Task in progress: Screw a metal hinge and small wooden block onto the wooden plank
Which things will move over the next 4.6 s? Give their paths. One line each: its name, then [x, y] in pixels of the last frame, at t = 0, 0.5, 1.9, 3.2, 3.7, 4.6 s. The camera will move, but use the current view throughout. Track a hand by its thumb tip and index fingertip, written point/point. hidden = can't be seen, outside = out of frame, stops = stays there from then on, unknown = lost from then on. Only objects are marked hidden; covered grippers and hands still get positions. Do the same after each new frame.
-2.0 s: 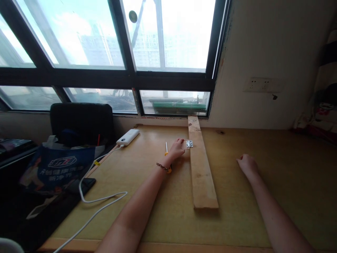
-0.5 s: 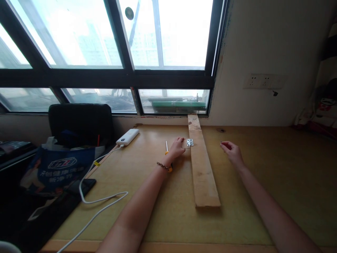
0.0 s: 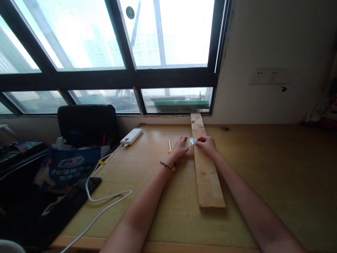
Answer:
black and yellow screwdriver: [171, 153] [171, 153] [171, 153] [162, 117] [171, 121] [174, 122]
left hand: [186, 148]/[189, 139] [186, 148]/[189, 140] [179, 145]/[180, 137] [165, 121]/[166, 118] [176, 111]/[173, 118] [182, 115]/[177, 119]
right hand: [197, 142]/[197, 141] [196, 142]/[195, 141] [190, 149]/[191, 137] stops

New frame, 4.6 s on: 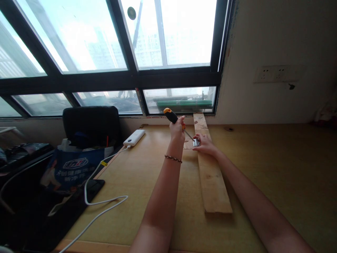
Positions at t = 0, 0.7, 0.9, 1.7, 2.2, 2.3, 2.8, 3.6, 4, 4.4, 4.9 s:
black and yellow screwdriver: [177, 123] [183, 120] [183, 119] [186, 119] [189, 119] [189, 119] [187, 118] [192, 118] [187, 117] [191, 118] [191, 117]
left hand: [185, 115]/[180, 119] [192, 115]/[187, 121] [192, 114]/[187, 120] [195, 115]/[190, 121] [199, 117]/[194, 121] [200, 116]/[194, 122] [196, 119]/[187, 118] [198, 122]/[193, 119] [191, 119]/[188, 115] [198, 123]/[191, 121] [194, 121]/[191, 115]

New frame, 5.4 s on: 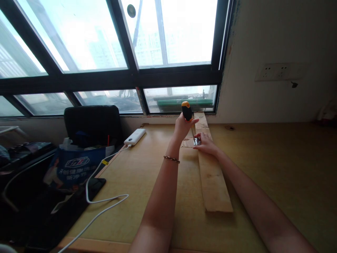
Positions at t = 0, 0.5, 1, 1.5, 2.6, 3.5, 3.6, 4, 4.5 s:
left hand: [199, 120]/[190, 118] [195, 121]/[188, 121] [193, 121]/[188, 120] [193, 122]/[189, 120] [188, 122]/[184, 115] [194, 117]/[190, 117] [194, 118]/[190, 116] [196, 120]/[192, 106] [200, 120]/[192, 120]

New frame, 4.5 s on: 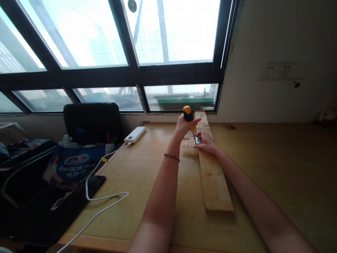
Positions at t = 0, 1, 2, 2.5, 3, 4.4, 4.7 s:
black and yellow screwdriver: [190, 120] [197, 118] [191, 119] [192, 120] [186, 116] stops
left hand: [201, 119]/[193, 119] [201, 121]/[198, 114] [198, 123]/[195, 117] [198, 127]/[198, 120] [195, 121]/[191, 114] [198, 121]/[193, 115] [199, 121]/[193, 116]
right hand: [194, 147]/[196, 136] [194, 146]/[196, 136] [194, 147]/[197, 136] [194, 147]/[196, 136] [194, 147]/[196, 136] [200, 143]/[201, 134] [200, 143]/[201, 134]

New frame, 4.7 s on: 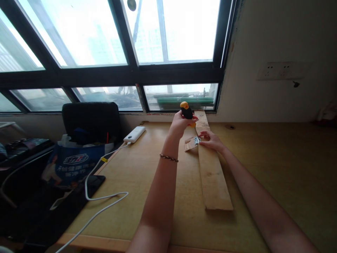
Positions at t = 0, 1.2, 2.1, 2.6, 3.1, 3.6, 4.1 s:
black and yellow screwdriver: [189, 117] [192, 118] [191, 120] [195, 119] [197, 119] [199, 124] [194, 129]
left hand: [199, 121]/[193, 115] [199, 124]/[196, 117] [200, 125]/[192, 121] [200, 126]/[194, 120] [202, 126]/[198, 115] [209, 136]/[208, 130] [201, 140]/[203, 133]

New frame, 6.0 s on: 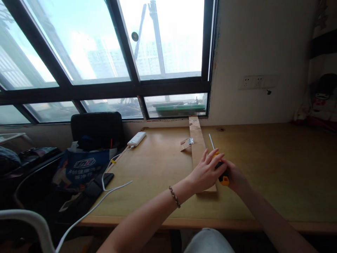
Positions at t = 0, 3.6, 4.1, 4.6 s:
black and yellow screwdriver: [220, 164] [246, 169] stops
left hand: [218, 172]/[228, 168] [190, 196]/[194, 210] unknown

